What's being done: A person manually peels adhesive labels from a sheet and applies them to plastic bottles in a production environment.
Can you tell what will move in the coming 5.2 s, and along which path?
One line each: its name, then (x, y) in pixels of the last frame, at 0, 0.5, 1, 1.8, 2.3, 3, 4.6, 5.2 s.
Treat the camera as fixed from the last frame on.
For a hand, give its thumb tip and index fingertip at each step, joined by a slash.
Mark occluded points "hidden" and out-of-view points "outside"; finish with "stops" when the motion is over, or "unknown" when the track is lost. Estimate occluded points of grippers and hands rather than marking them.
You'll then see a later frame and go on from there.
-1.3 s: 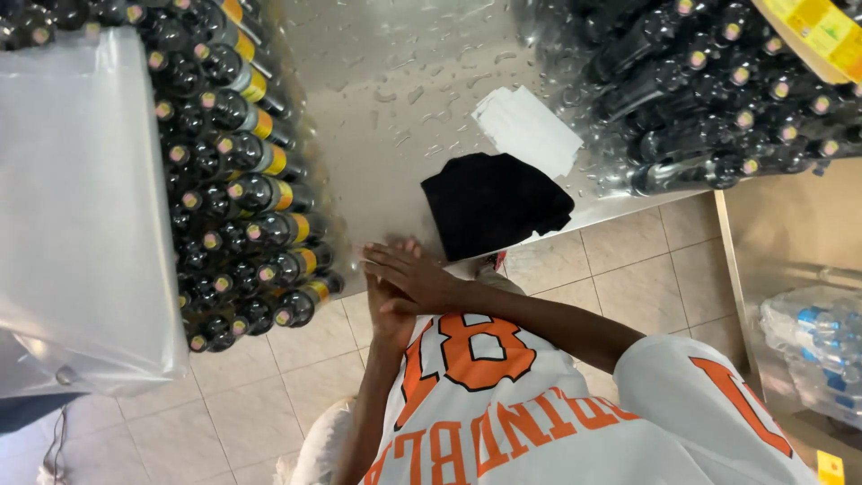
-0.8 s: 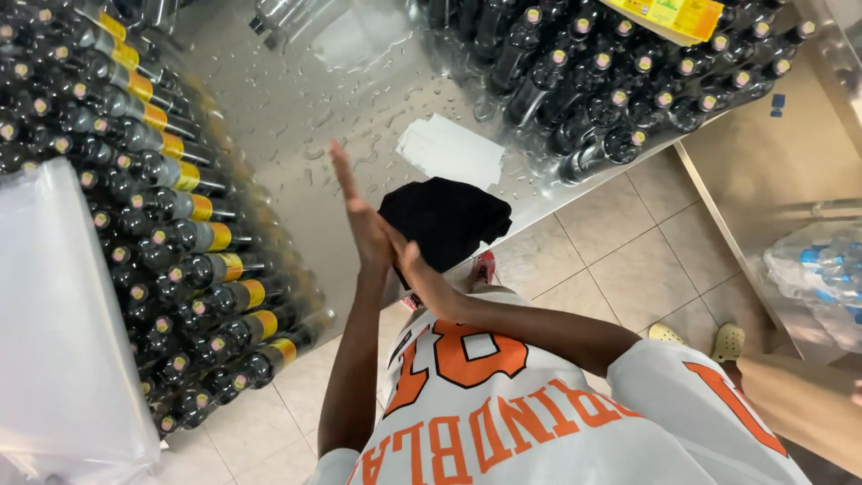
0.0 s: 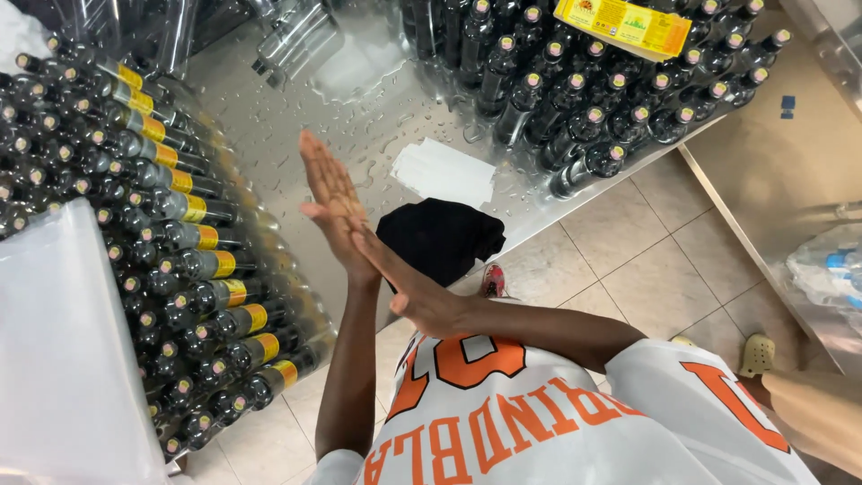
dark plastic bottle: (519, 110) (519, 110) (518, 109) (516, 106) (477, 175) (418, 246) stops
left hand: (349, 215)/(328, 144) (355, 215)/(405, 171) (490, 276)/(511, 190) (419, 271)/(418, 257) (405, 269)/(407, 255) (411, 261)/(407, 245) (401, 252)/(411, 245) (421, 217)/(412, 206)
right hand: (402, 298)/(356, 231) (409, 270)/(389, 189) (540, 165)/(510, 96) (503, 123)/(520, 89) (478, 157)/(509, 123) (392, 226)/(409, 202) unknown

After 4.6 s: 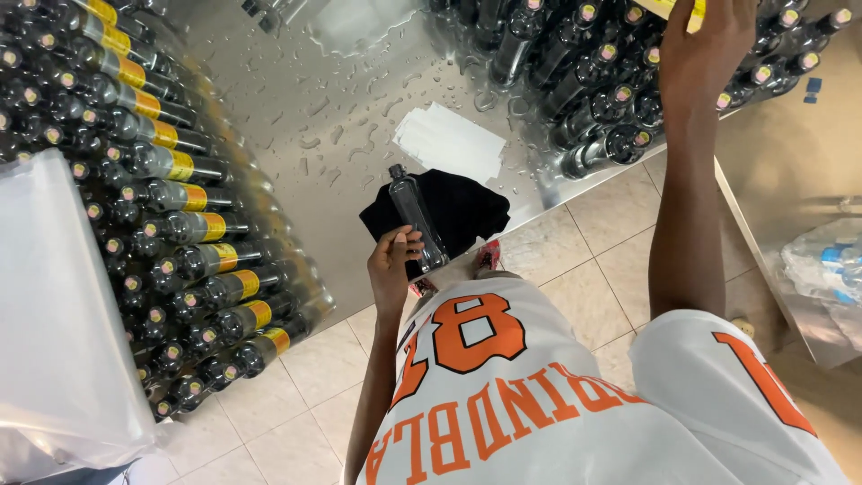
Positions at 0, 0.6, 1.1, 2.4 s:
yellow label with white backing: hidden (439, 199) (440, 221) (440, 207)
left hand: (401, 235)/(411, 227) (425, 202)/(416, 189) (419, 218)/(418, 210) (409, 221)/(404, 201)

